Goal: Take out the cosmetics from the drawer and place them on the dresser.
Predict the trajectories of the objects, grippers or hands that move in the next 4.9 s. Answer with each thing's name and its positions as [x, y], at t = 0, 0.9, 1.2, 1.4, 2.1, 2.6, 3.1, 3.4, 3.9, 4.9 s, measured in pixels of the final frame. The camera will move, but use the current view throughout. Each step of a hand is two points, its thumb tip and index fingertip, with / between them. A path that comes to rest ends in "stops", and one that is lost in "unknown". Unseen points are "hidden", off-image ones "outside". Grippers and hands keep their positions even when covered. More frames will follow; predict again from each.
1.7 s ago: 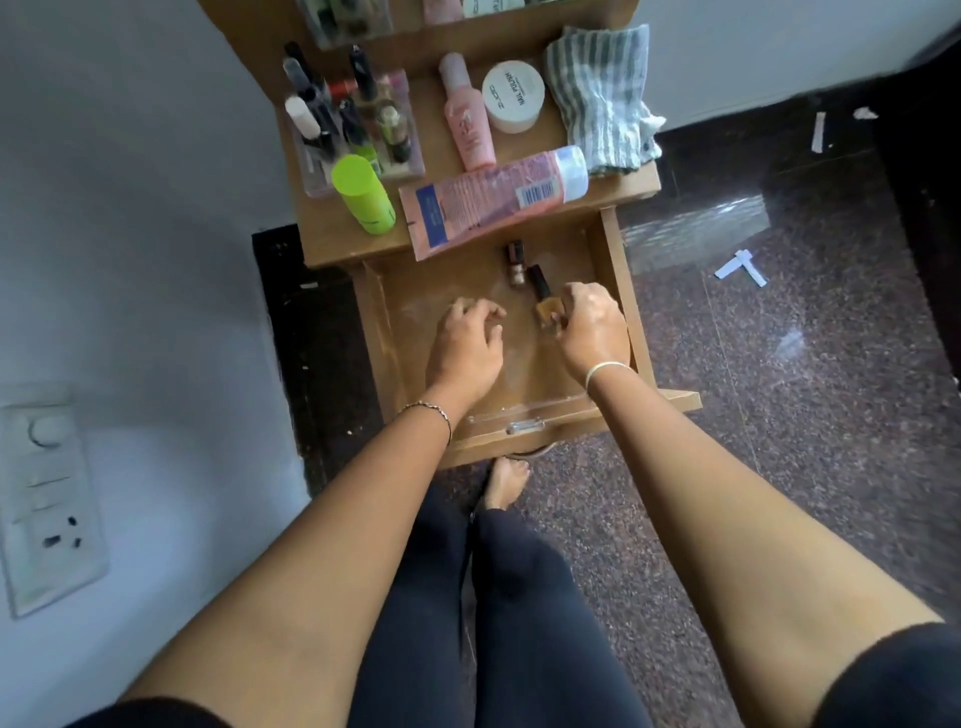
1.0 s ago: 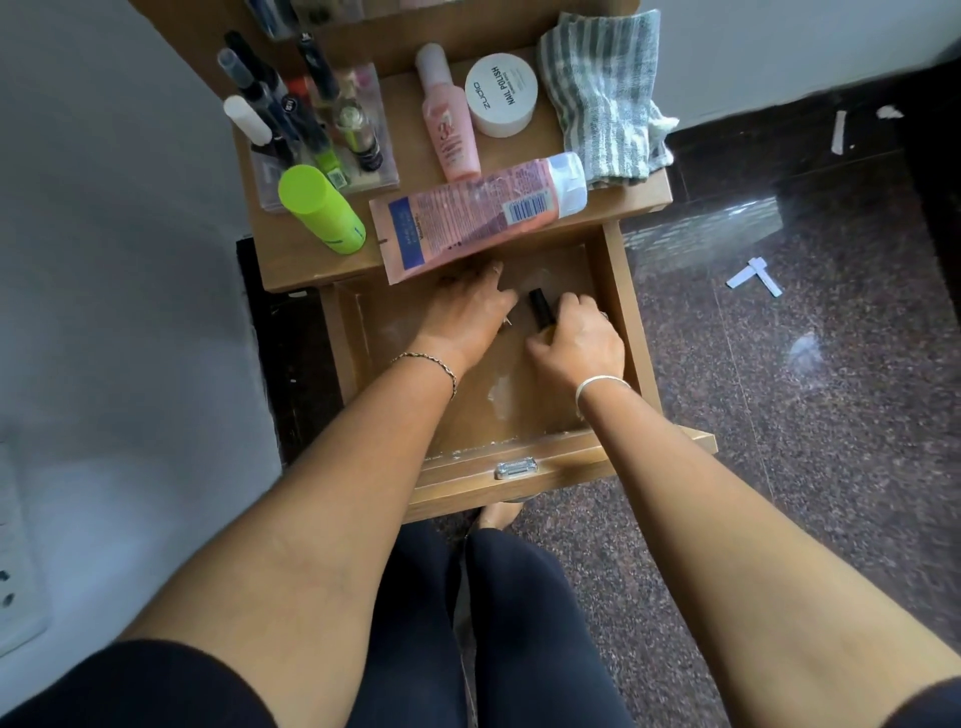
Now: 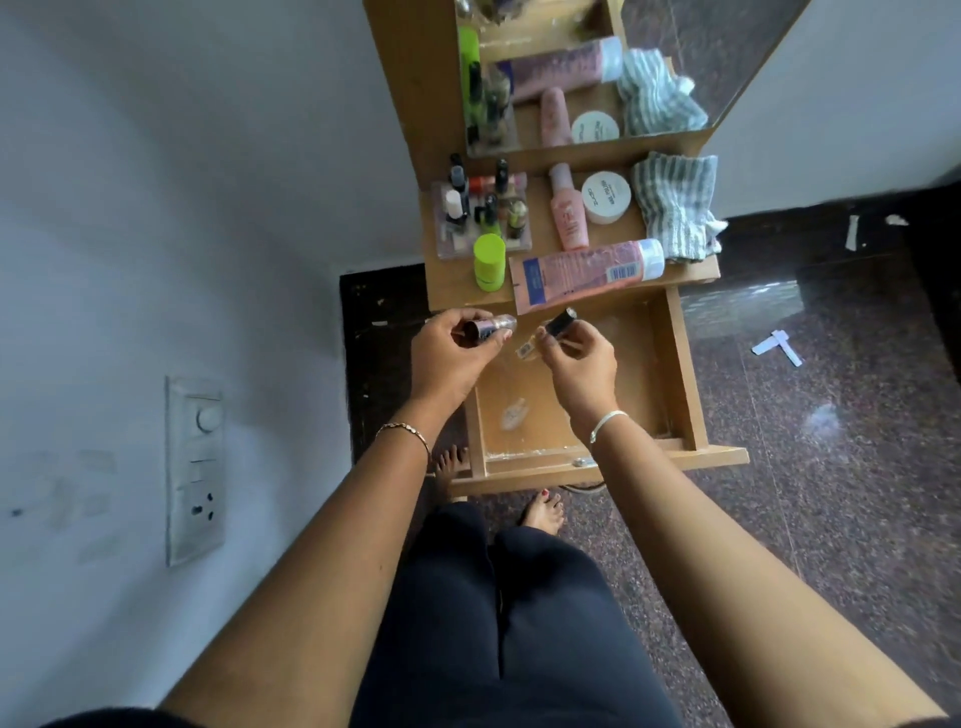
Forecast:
yellow nail polish with black cap: [547, 333] [459, 288] [448, 283] [444, 285] [440, 286] [444, 288] [445, 284] stops
lipstick with clear cap: [486, 327] [422, 272] [415, 270] [413, 271] [415, 271] [407, 263] [434, 209] [524, 211] [615, 216] [614, 223]
left hand: [508, 334]/[492, 322] [442, 281]/[434, 264] [434, 278]/[427, 264] [434, 276]/[425, 261] [432, 278]/[425, 260] [430, 269]/[420, 257] [463, 211]/[445, 206] [544, 221]/[526, 199] [547, 246]/[545, 220] [586, 274]/[589, 255]
right hand: [540, 332]/[544, 328] [453, 291]/[459, 279] [456, 288]/[458, 272] [459, 290]/[449, 260] [444, 276]/[441, 247] [461, 281]/[444, 233] [492, 240]/[514, 192] [558, 206]/[533, 221] [627, 215]/[635, 202] [654, 229]/[653, 192]

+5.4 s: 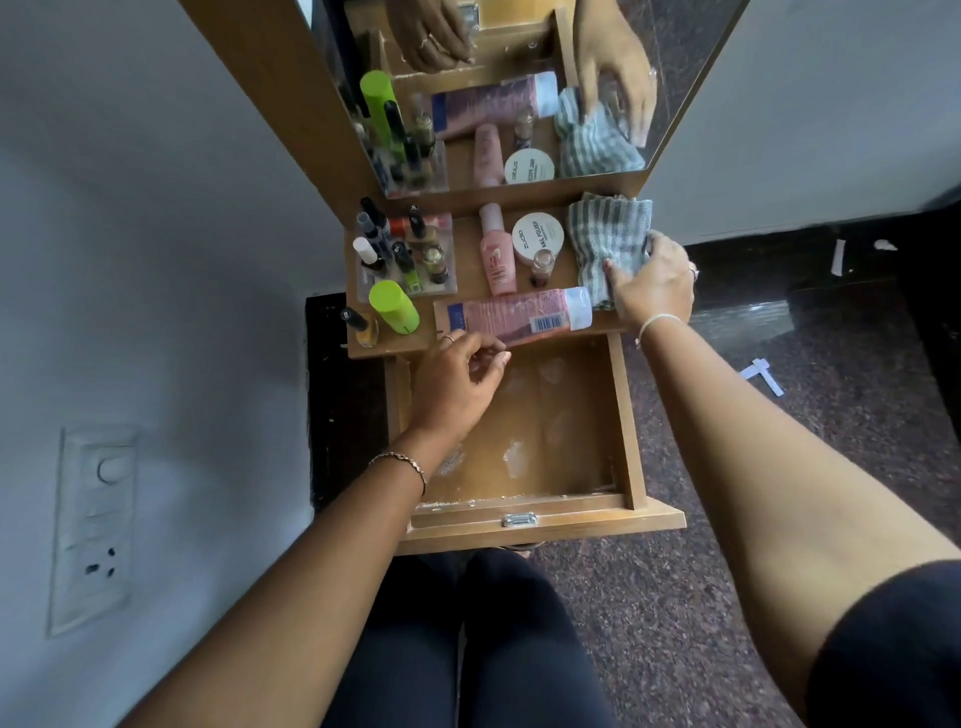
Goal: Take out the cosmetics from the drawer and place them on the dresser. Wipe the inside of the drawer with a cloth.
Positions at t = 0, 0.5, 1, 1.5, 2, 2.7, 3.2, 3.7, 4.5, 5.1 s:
green and white striped cloth: [608, 242] [617, 247] [687, 322] [585, 422] [571, 386] [488, 372] [440, 402] [446, 438] [539, 389] [514, 463]
left hand: [503, 356]/[502, 353] [509, 370]/[512, 367] [471, 403]/[477, 397] [408, 437]/[395, 400] [401, 413]/[393, 380] [394, 420]/[384, 388] stops
right hand: [613, 257]/[649, 237] [625, 260]/[639, 256] [683, 331]/[712, 335] [587, 457]/[605, 448] [583, 425]/[590, 367] [485, 399]/[488, 364] [434, 425]/[427, 413] [449, 445]/[439, 418] [560, 400]/[548, 376] [514, 456]/[518, 443]

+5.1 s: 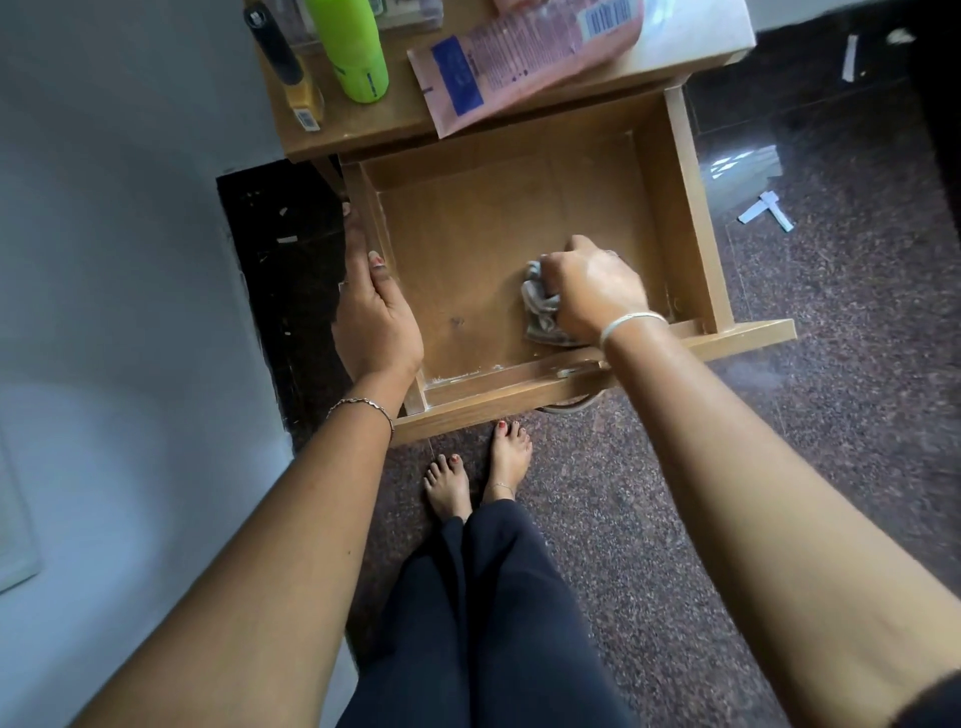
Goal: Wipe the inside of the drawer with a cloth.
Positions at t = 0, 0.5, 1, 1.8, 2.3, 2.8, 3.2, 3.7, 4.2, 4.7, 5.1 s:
green and white striped cloth: [547, 305] [435, 357] [516, 326] [513, 328] [444, 351] [414, 274] [409, 228] [413, 218] [591, 172] [524, 218] [549, 186]
left hand: [369, 255]/[344, 215] [366, 256]/[345, 214] [367, 255]/[346, 212] [370, 258]/[348, 216] [370, 257]/[351, 216] [374, 260]/[353, 213] [377, 257]/[352, 210] [368, 189]/[356, 197] [363, 188]/[359, 213] stops
right hand: [546, 296]/[546, 281] [442, 327]/[429, 317] [524, 299]/[518, 270] [531, 324]/[502, 281] [451, 343]/[436, 300] [426, 284]/[429, 259] [409, 236]/[413, 208] [412, 270]/[413, 216] [596, 200]/[614, 190] [525, 237]/[524, 200] [562, 214]/[562, 203]

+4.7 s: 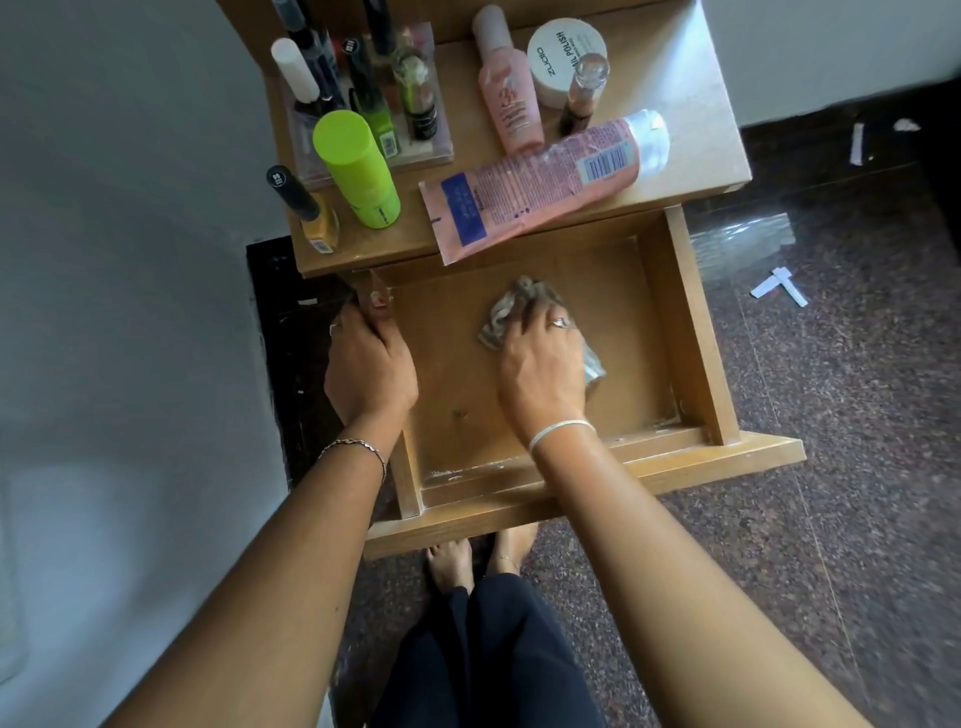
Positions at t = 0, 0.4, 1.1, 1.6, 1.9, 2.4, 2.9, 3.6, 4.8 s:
green and white striped cloth: [529, 318] [554, 288] [611, 312] [630, 404] [640, 419] [554, 459] [475, 483] [473, 457] [741, 167]
left hand: [369, 297]/[369, 311] [368, 297]/[370, 309] [371, 297]/[370, 314] [373, 300]/[374, 316] [373, 302]/[372, 313] [373, 302]/[372, 312] [375, 300]/[372, 308] [364, 295]/[368, 304] [444, 309]/[409, 271]
right hand: [529, 338]/[529, 300] [566, 316]/[567, 301] [621, 323]/[626, 306] [628, 384]/[644, 385] [613, 380]/[648, 358] [518, 410]/[526, 392] [443, 452]/[443, 426] [437, 449]/[448, 429] [779, 122]/[753, 113]

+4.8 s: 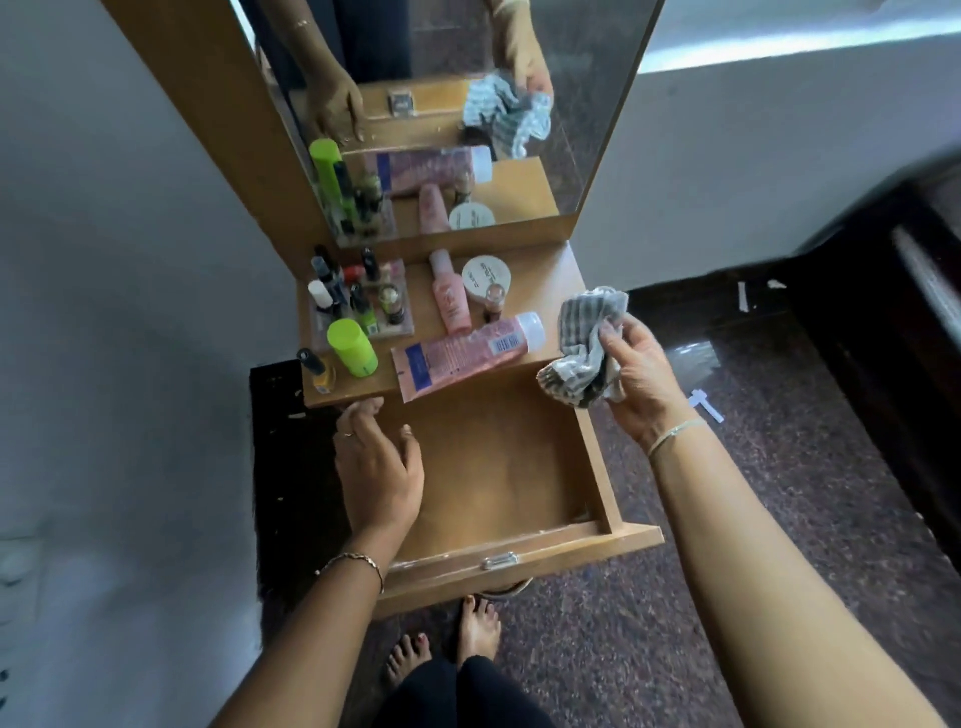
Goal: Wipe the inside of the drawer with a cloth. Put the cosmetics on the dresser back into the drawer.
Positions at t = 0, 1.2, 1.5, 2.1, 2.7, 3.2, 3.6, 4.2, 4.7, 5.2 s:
green and white striped cloth: [584, 348] [544, 283] stops
pink lotion tube with white cap: [468, 356] [468, 356] [473, 354] [489, 363] [495, 454] [540, 439] [544, 436] [537, 443] stops
lime green bottle: [353, 347] [353, 347] [353, 347] [353, 347] [353, 347] [353, 347] [353, 347] [353, 347] [354, 346] [390, 364]
left hand: [403, 432]/[380, 407] [427, 389]/[434, 335] [409, 392]/[432, 350] [451, 410]/[447, 372] [458, 514]/[462, 473] [488, 438]/[504, 425] [512, 442]/[524, 439] [453, 445]/[468, 426] [309, 386]/[306, 374] [348, 389]/[341, 377]
right hand: [596, 328]/[589, 318] [573, 376]/[574, 381] [492, 393]/[503, 385] [479, 377]/[478, 377] [469, 455]/[515, 443] [524, 453]/[559, 428] [518, 467]/[552, 435] [493, 451]/[520, 422] [346, 379]/[362, 312] [379, 383]/[398, 341]

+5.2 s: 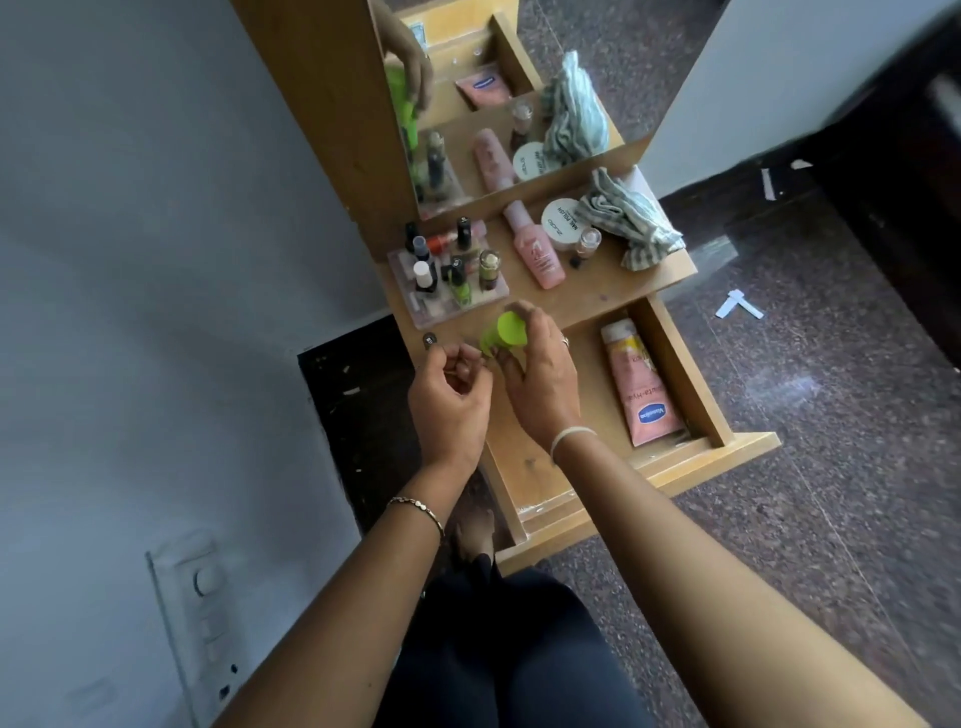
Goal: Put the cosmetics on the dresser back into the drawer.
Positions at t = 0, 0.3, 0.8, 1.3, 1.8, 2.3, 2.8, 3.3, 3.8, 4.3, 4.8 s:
yellow nail polish with black cap: [431, 344] [431, 344] [431, 344] [431, 344] [431, 344] [433, 344] [474, 341] [593, 376] [614, 375] [615, 372] [620, 367]
lime green bottle: [505, 332] [602, 358] [594, 339] [598, 330] stops
dark nail polish with white cap: [425, 279] [425, 279] [425, 279] [425, 279] [425, 279] [425, 279] [421, 283] [512, 344] [586, 360] [596, 355] [609, 351]
left hand: [484, 366]/[479, 356] [556, 375]/[557, 367] [586, 375]/[576, 351] [578, 355]/[582, 332] [490, 399]/[502, 378] [393, 339]/[395, 318] [441, 286]/[418, 278] [535, 344]/[515, 342] [599, 367]/[593, 355] [603, 364]/[598, 353] [587, 373]/[585, 358]
right hand: [502, 353]/[512, 308] [593, 375]/[613, 345] [597, 354]/[614, 331] [597, 351]/[620, 323] [525, 374]/[530, 353] [431, 355]/[431, 339] [470, 361]/[461, 327] [576, 381]/[588, 367] [614, 382]/[616, 370] [612, 378]/[620, 365] [616, 377]/[631, 347]

